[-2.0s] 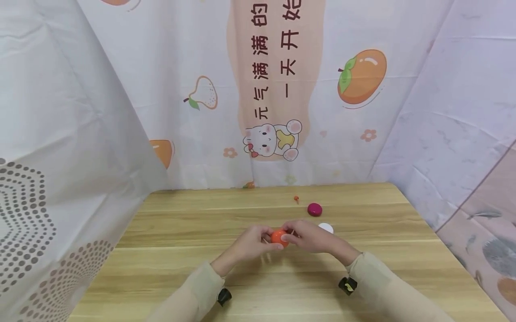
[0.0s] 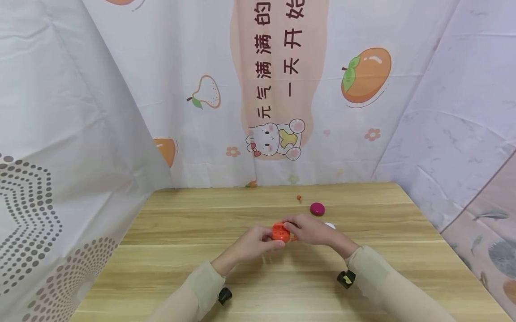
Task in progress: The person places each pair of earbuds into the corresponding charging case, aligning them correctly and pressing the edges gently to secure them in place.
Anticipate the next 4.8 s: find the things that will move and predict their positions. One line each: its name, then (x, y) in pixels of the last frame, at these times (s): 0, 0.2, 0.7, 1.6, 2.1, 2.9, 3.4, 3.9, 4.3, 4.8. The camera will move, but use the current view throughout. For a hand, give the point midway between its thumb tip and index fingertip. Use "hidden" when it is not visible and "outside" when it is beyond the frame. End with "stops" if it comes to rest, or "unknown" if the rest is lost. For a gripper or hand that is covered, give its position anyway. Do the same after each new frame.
orange earbud: (299, 198) (299, 198) (299, 198) (299, 198) hidden hidden hidden hidden (292, 203) (290, 204)
right hand: (279, 230) (279, 228) (283, 213) (296, 197) (296, 201) (292, 209) (292, 210) (290, 211) stops

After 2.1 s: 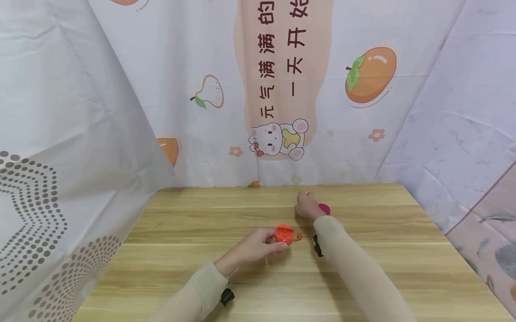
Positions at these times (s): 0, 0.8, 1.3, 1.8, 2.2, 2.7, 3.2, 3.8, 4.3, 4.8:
orange earbud: hidden hidden hidden hidden (295, 203) (292, 204) (294, 215) (292, 218) (288, 223) (286, 223)
right hand: (298, 201) (294, 209) (295, 210) (292, 211) (292, 211) (290, 211) (291, 222) (289, 225) (285, 225) (285, 227)

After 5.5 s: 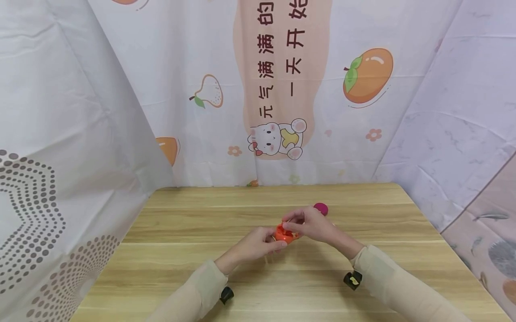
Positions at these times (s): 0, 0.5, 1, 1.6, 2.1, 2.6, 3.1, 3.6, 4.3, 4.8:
right hand: (281, 229) (281, 231) (280, 230) (281, 231) (284, 227) (298, 231) (297, 237) stops

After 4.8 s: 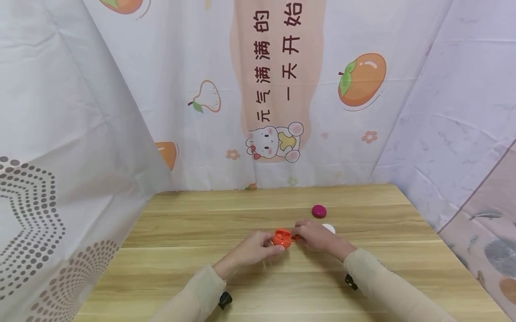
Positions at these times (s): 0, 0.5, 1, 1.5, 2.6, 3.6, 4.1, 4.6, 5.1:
orange earbud: (295, 239) (295, 239) (294, 238) (293, 237) (289, 227) (286, 229) (286, 229) (286, 229) hidden
right hand: (294, 242) (294, 242) (293, 242) (292, 241) (288, 231) (284, 234) (284, 233) (283, 230) (285, 228)

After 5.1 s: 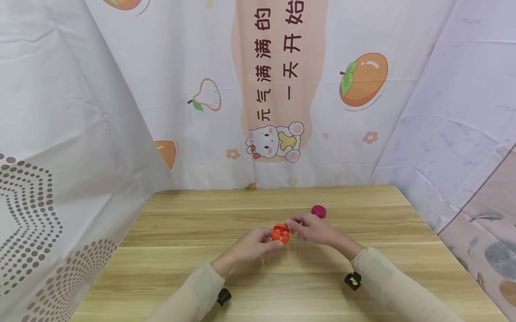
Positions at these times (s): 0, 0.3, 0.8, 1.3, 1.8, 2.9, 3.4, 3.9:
orange charging case: (281, 234) (282, 234) (282, 235) (281, 235) (280, 232) (295, 215) stops
left hand: (280, 247) (282, 247) (282, 248) (282, 247) (282, 245) (290, 215) stops
right hand: (285, 228) (284, 231) (285, 233) (283, 233) (283, 236) (298, 217) stops

